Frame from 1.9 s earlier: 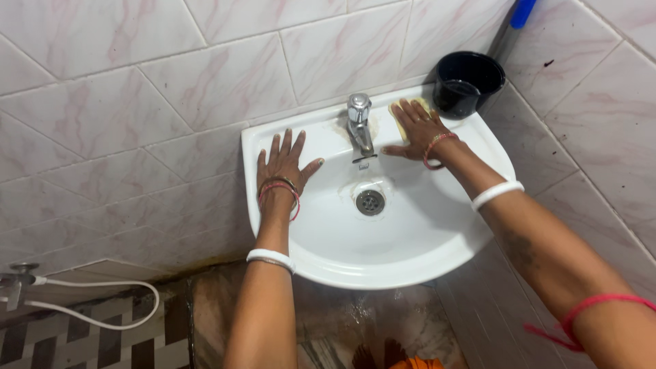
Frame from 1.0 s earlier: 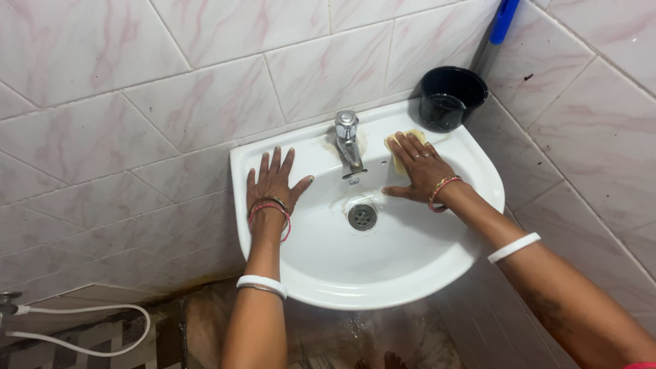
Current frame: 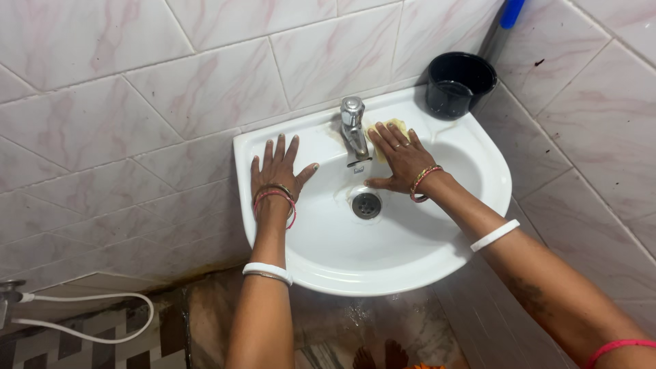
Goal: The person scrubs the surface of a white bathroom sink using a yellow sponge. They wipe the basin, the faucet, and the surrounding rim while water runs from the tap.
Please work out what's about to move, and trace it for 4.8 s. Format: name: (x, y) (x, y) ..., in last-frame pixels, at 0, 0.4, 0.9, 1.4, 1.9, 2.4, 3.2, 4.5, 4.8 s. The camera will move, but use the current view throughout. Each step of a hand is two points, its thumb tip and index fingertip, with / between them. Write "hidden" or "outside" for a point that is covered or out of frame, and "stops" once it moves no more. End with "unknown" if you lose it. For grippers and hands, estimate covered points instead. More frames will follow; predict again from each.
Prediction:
yellow sponge: (390, 138) (382, 131) (382, 128) (382, 130) (387, 127) (406, 126) (409, 137) (393, 133) (395, 125)
right hand: (367, 186)/(371, 132) (355, 176)/(363, 122) (357, 174)/(364, 121) (360, 173)/(365, 121) (366, 162)/(367, 119) (381, 167)/(389, 116) (385, 179)/(391, 126) (376, 173)/(377, 123) (378, 166)/(378, 115)

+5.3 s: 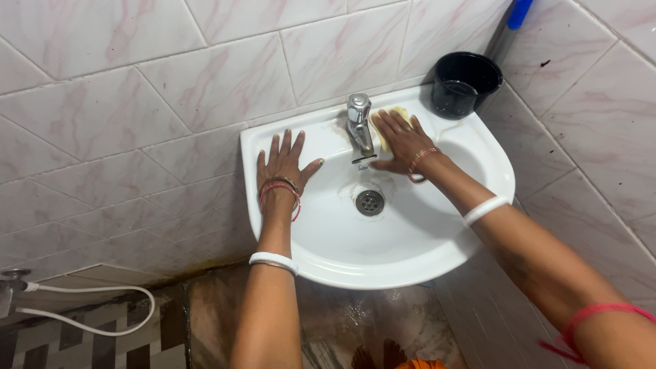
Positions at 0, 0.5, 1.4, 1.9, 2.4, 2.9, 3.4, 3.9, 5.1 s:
yellow sponge: (392, 126) (397, 121) (415, 122) (398, 126) (398, 145) (320, 143) (333, 137) (342, 137) (329, 130)
left hand: (323, 161)/(302, 132) (324, 163)/(302, 133) (324, 163)/(302, 132) (325, 162)/(303, 132) (320, 160)/(302, 135) (304, 161)/(292, 129) (335, 153)/(325, 126) (348, 153)/(343, 130) (328, 143)/(323, 121)
right hand: (373, 169)/(375, 118) (376, 161)/(381, 111) (389, 160)/(397, 111) (380, 164)/(381, 115) (399, 157)/(387, 139) (330, 154)/(309, 128) (395, 136)/(394, 112) (391, 140)/(388, 118) (391, 140)/(387, 118)

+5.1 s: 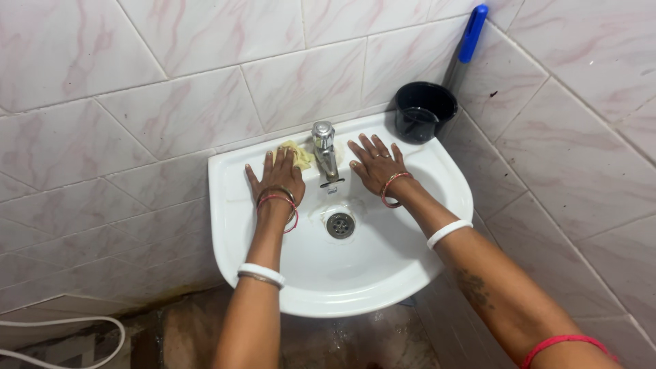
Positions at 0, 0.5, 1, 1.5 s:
yellow sponge: (295, 157) (276, 166) (269, 173) (253, 180)
left hand: (294, 169)/(289, 148) (275, 179)/(269, 158) (267, 185)/(261, 166) (256, 192)/(244, 173)

